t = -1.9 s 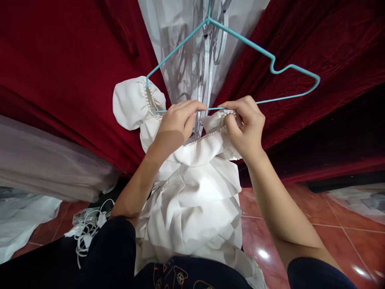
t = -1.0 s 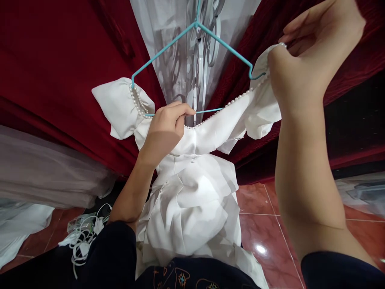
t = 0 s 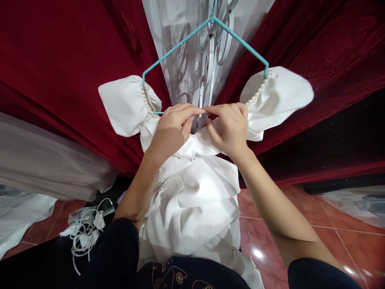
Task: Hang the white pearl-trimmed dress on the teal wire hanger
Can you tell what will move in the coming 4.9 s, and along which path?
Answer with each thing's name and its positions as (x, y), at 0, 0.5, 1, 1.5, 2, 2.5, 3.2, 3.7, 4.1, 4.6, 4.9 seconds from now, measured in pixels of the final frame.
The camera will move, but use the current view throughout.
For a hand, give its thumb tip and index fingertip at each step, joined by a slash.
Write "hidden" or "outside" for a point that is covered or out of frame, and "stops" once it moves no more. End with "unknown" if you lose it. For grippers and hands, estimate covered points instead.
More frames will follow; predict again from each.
white pearl-trimmed dress: (192, 174) (193, 175) (192, 175) (191, 180) (191, 179) (192, 182) (191, 186) (192, 183) (193, 183) (192, 181) (195, 176)
teal wire hanger: (203, 111) (204, 111) (201, 111) (202, 110) (202, 108) (211, 106) (213, 111) stops
left hand: (190, 116)/(205, 117) (145, 93)/(148, 79) (129, 112)/(131, 113) (161, 116)/(174, 105) (158, 117)/(173, 113) (163, 118)/(178, 113) (120, 117)/(111, 129) (143, 55)/(137, 63) (169, 93)/(165, 88) (185, 116)/(206, 111) (184, 115)/(205, 114)
right hand: (209, 120)/(203, 111) (214, 119)/(206, 112) (210, 120)/(206, 113) (212, 121)/(205, 112) (280, 81)/(275, 65) (305, 114)/(312, 100) (239, 112)/(233, 110) (232, 114)/(227, 113) (234, 114)/(227, 111) (245, 119)/(238, 104) (337, 81)/(359, 78)

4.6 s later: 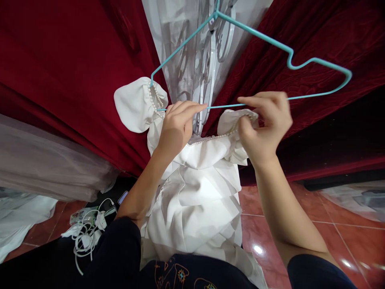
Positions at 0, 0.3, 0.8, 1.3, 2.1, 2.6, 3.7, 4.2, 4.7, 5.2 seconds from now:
teal wire hanger: (220, 107) (217, 108) (211, 108) (208, 107) (199, 109) (197, 109) (200, 110) (202, 109) (204, 109) (211, 109)
left hand: (186, 115)/(208, 109) (185, 113)/(207, 112) (182, 115)/(201, 113) (185, 115)/(205, 109) (121, 107)/(118, 110) (159, 111)/(166, 102) (162, 114)/(175, 113) (164, 115)/(177, 113) (165, 116)/(180, 112) (173, 123)/(186, 113)
right hand: (247, 117)/(240, 101) (338, 77)/(361, 74) (294, 54)/(300, 31) (219, 117)/(212, 110) (216, 114)/(207, 108) (218, 116)/(207, 109) (286, 81)/(280, 83) (305, 76)/(300, 83) (296, 105)/(292, 103) (233, 114)/(224, 110)

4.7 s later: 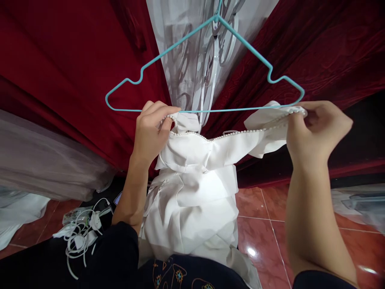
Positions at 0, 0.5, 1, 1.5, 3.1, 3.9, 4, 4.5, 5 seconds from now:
teal wire hanger: (206, 111) (212, 111) (216, 112) (219, 111) (212, 111) (199, 113) stops
left hand: (167, 116)/(181, 113) (174, 123)/(187, 114) (109, 81)/(101, 76) (195, 112)/(208, 112) (190, 116)/(204, 116) (164, 105)/(165, 85) (161, 102)/(154, 79) (91, 80)/(106, 87) (172, 133)/(181, 131)
right hand: (292, 110)/(288, 108) (233, 117)/(225, 113) (236, 119)/(228, 113) (234, 118)/(228, 112) unknown

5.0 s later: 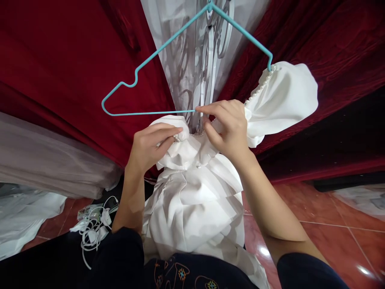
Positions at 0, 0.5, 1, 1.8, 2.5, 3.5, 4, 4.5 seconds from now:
teal wire hanger: (194, 111) (206, 105) (200, 105) (216, 104) (214, 108) (216, 108) (213, 109) (213, 108)
left hand: (169, 132)/(179, 130) (167, 120)/(181, 112) (161, 116)/(172, 110) (171, 125)/(181, 115) (103, 59)/(97, 70) (183, 116)/(202, 114) (182, 116)/(201, 114) (185, 115)/(202, 114)
right hand: (207, 120)/(196, 112) (240, 98)/(252, 75) (300, 70)/(293, 53) (240, 106)/(231, 104) (236, 111)/(229, 107) unknown

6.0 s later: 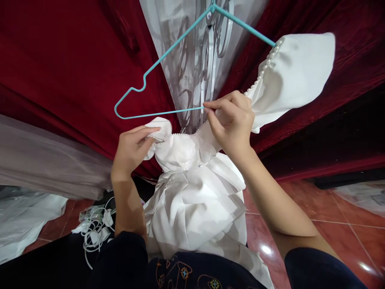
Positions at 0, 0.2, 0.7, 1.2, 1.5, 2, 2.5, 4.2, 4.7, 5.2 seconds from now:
teal wire hanger: (201, 108) (199, 108) (202, 107) (210, 104) (212, 104) (217, 108) (217, 109) (218, 106) (204, 103) (203, 108)
left hand: (152, 134)/(160, 129) (164, 116)/(174, 106) (162, 120)/(177, 113) (163, 117)/(178, 112) (166, 117)/(181, 114) (159, 128)/(166, 120) (117, 63)/(111, 74) (189, 113)/(206, 113) (188, 113)/(204, 109) (116, 84)/(126, 85)
right hand: (208, 109)/(204, 108) (212, 114)/(201, 107) (291, 66)/(285, 42) (303, 94)/(302, 88) (317, 127)/(366, 100) (236, 110)/(230, 107) (234, 112)/(227, 109) unknown

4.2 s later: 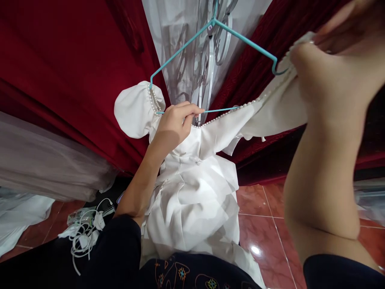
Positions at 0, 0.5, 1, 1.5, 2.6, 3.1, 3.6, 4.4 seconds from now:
teal wire hanger: (217, 110) (204, 107) (202, 111) (200, 111) (205, 106) (213, 108) (214, 110) (221, 111)
left hand: (189, 115)/(205, 116) (188, 115)/(203, 112) (119, 84)/(128, 85) (163, 135)/(180, 132) (158, 116)/(172, 112) (165, 120)/(178, 117) (100, 89)/(108, 96) (194, 115)/(208, 116)

